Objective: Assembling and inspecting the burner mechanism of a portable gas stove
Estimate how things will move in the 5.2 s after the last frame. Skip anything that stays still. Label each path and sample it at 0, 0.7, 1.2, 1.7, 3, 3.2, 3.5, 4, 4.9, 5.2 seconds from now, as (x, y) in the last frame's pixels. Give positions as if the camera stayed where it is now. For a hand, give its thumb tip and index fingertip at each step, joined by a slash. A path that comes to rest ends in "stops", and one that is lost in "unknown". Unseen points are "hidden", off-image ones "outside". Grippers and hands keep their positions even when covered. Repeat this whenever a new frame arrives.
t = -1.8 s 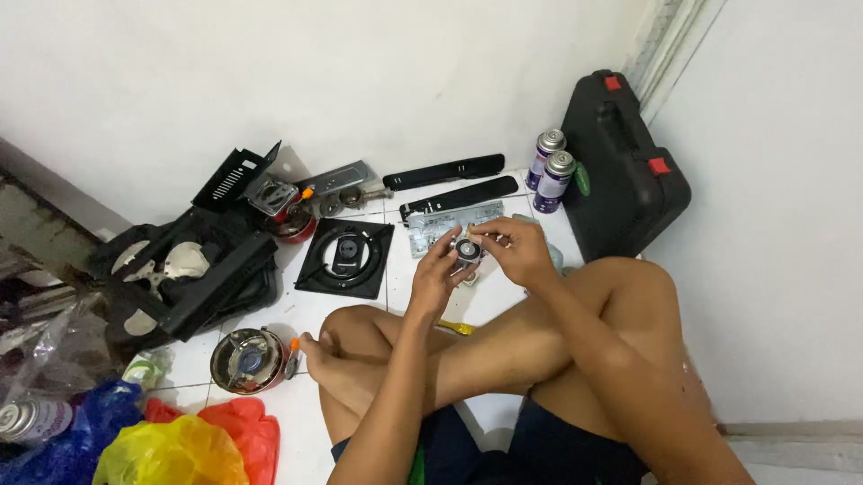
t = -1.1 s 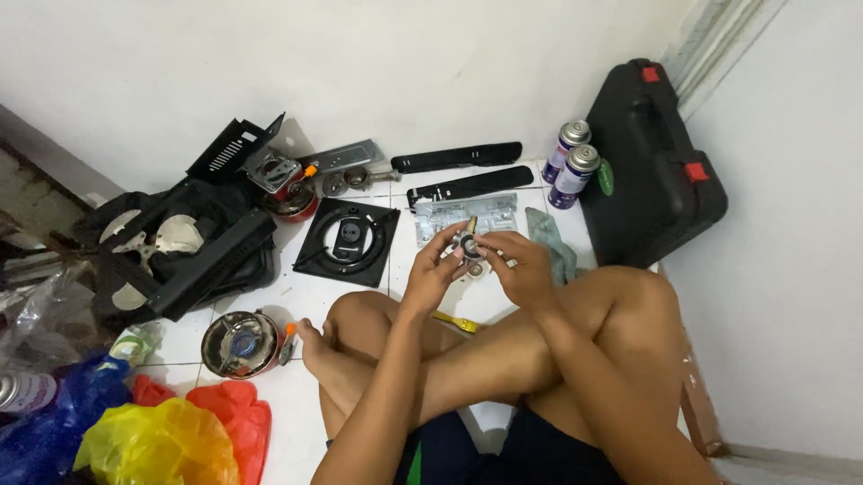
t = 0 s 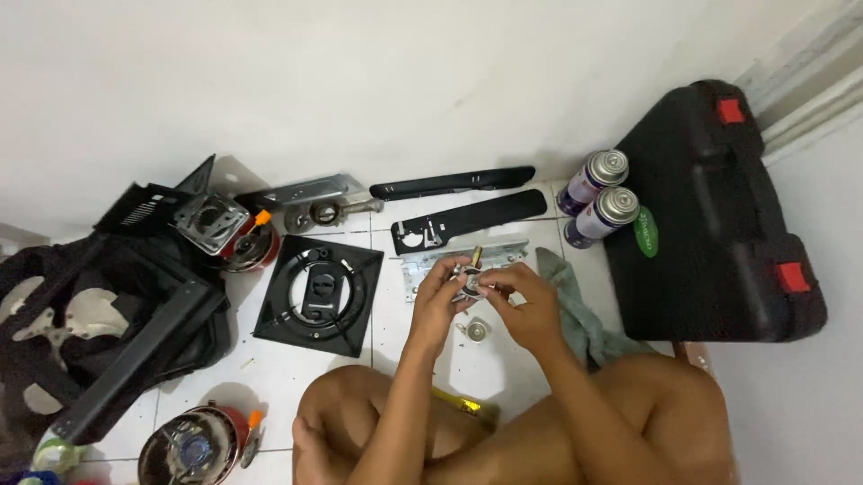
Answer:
gas regulator valve body with brass stem: (471, 280) (478, 289) (480, 293) (475, 293) (462, 288) (452, 293) (453, 305) (456, 285) (480, 288) (481, 294)
left hand: (460, 276)/(468, 262) (465, 290)/(473, 273) (470, 294)/(474, 279) (466, 292)/(469, 278) (450, 278)/(460, 267) (428, 272)/(455, 270) (429, 268)/(462, 278) (429, 274)/(448, 263) (451, 285)/(457, 262) (431, 282)/(450, 262)
right hand: (481, 287)/(478, 279) (484, 294)/(482, 288) (486, 298)/(486, 291) (477, 299)/(480, 285) (521, 289)/(520, 284) (497, 305)/(499, 293) (502, 288)/(494, 283) (479, 308)/(485, 299) (502, 291)/(495, 300) (504, 294)/(500, 303)

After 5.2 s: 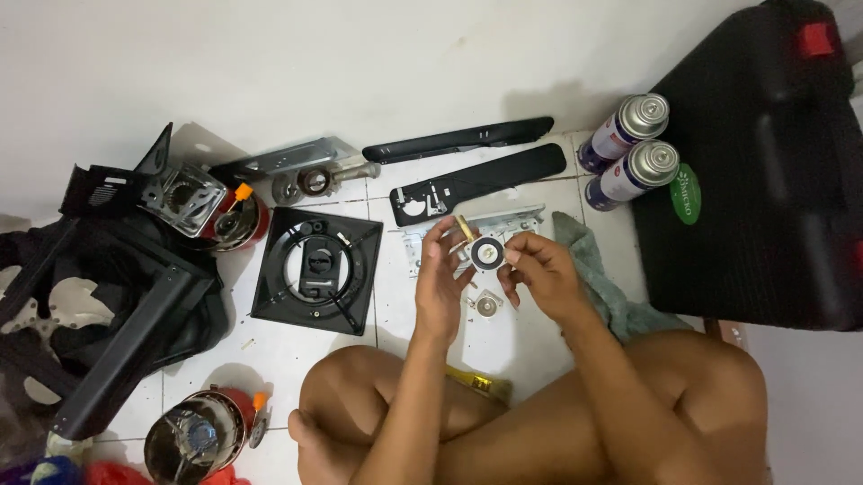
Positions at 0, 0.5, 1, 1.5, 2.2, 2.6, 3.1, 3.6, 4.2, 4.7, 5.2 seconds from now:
gas regulator valve body with brass stem: (485, 253) (486, 282) (484, 268) (475, 260) (398, 245) (416, 248) (412, 249) (414, 248) (412, 248) (405, 249) (445, 268)
left hand: (429, 243)/(450, 219) (454, 238)/(492, 239) (467, 244)/(494, 246) (456, 243)/(481, 237) (372, 231)/(393, 224) (372, 234)/(413, 227) (367, 237)/(411, 227) (371, 234)/(412, 225) (367, 233)/(411, 224) (359, 238)/(402, 226) (411, 253)/(440, 251)
right hand: (510, 252)/(506, 262) (507, 271)/(509, 285) (506, 255)/(502, 267) (498, 246)/(493, 250) (482, 246)/(479, 244) (439, 256)/(444, 241) (456, 252)/(454, 247) (454, 249)/(453, 244) (458, 248)/(457, 252) (467, 242)/(462, 241) (506, 249)/(498, 232)

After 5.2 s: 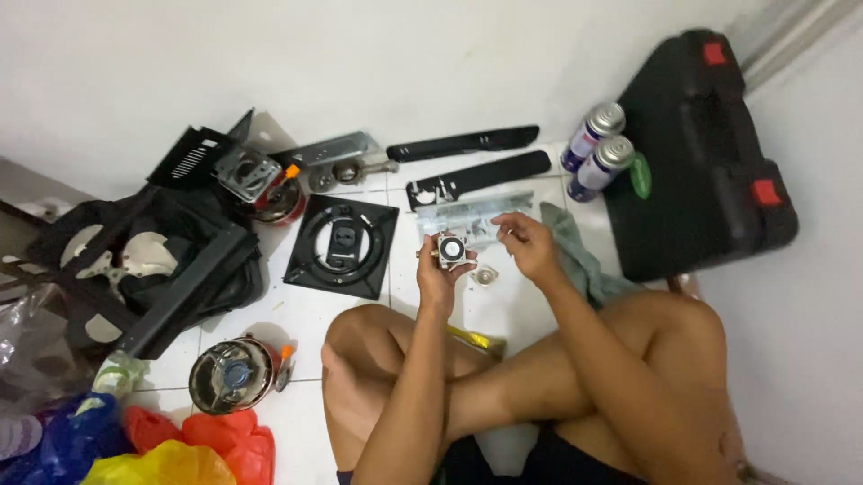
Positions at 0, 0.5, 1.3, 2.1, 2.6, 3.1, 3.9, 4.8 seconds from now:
gas regulator valve body with brass stem: (452, 249) (475, 245) (472, 237) (473, 235) (458, 234) (451, 233) stops
domed metal regulator cover: (484, 276) (484, 276) (484, 276) (484, 276) (484, 276) (486, 283) (485, 258) (490, 223)
left hand: (424, 235)/(447, 236) (445, 230)/(472, 230) (453, 226)/(476, 219) (445, 229)/(469, 224) (426, 226)/(454, 222) (418, 225)/(447, 224) stops
right hand: (502, 237)/(495, 222) (493, 233)/(487, 225) (483, 229)/(474, 222) (475, 236)/(479, 215) (487, 289)/(497, 278) (488, 290)/(486, 289) (497, 266)/(498, 258) (504, 226)/(506, 230)

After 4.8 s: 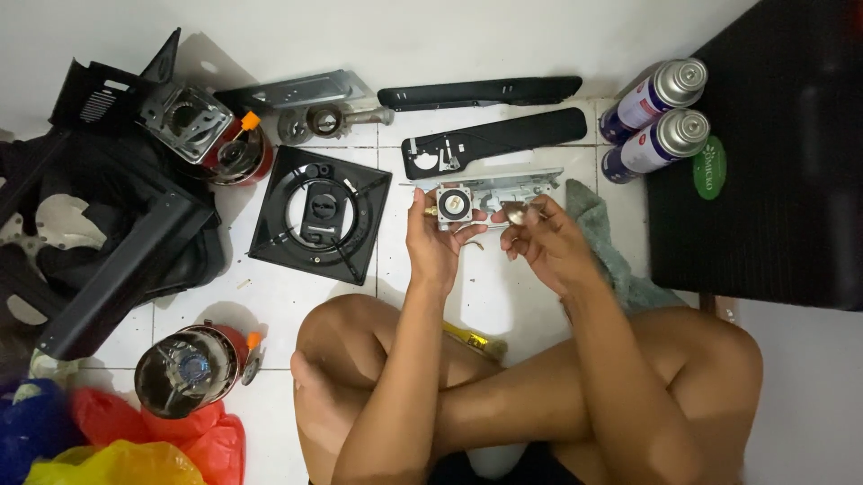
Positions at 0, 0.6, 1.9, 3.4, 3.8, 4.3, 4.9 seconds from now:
gas regulator valve body with brass stem: (454, 205) (458, 207) (475, 217) (471, 225) stops
domed metal regulator cover: (516, 214) (535, 199) (506, 208) (489, 214) stops
left hand: (413, 190)/(450, 190) (417, 191)/(453, 191) (446, 195)/(477, 198) (449, 195)/(486, 200) (449, 196)/(486, 200) (455, 196)/(486, 198) (464, 200)/(479, 200)
right hand: (529, 209)/(531, 214) (535, 213)/(541, 186) (493, 233)/(510, 194) (474, 238)/(483, 203) (475, 238)/(483, 205) stops

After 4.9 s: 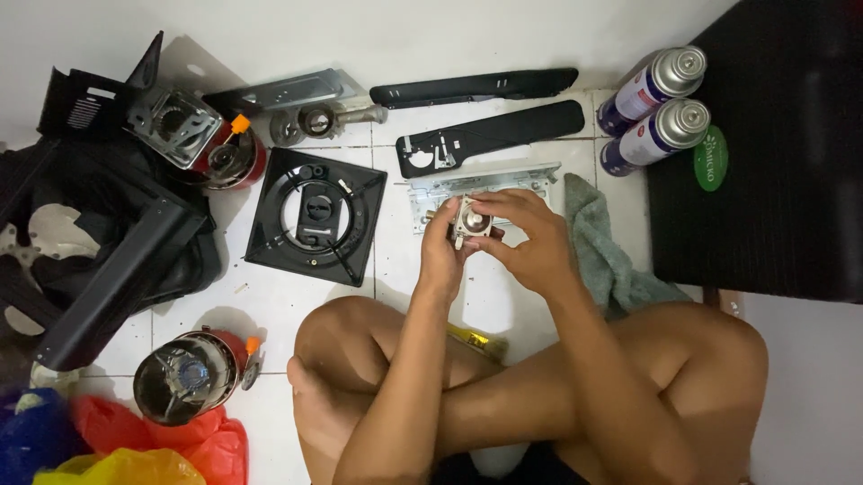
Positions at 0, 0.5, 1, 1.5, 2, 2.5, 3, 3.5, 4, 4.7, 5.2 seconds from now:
gas regulator valve body with brass stem: (464, 222) (462, 223) (462, 222) (461, 223) (466, 225) (469, 227) (467, 226) (470, 232) (473, 235) stops
domed metal regulator cover: (475, 218) (473, 219) (473, 222) (470, 223) (475, 226) (479, 227) (476, 226) (480, 232) (483, 233) (480, 240) (479, 241)
left hand: (457, 196)/(474, 195) (461, 203)/(478, 192) (473, 224)/(477, 195) (488, 225)/(480, 192) (483, 227)/(483, 196) (485, 228)/(484, 197) (488, 225)/(483, 196) (487, 225)/(486, 219) (493, 236)/(496, 233) (487, 242)/(492, 240) (486, 244)/(491, 236)
right hand: (467, 239)/(472, 206) (467, 238)/(469, 207) (464, 238)/(468, 208) (468, 231)/(470, 211) (467, 237)/(481, 199) (465, 242)/(482, 204) (470, 238)/(481, 207) (468, 248)/(480, 211) (476, 253)/(485, 213) stops

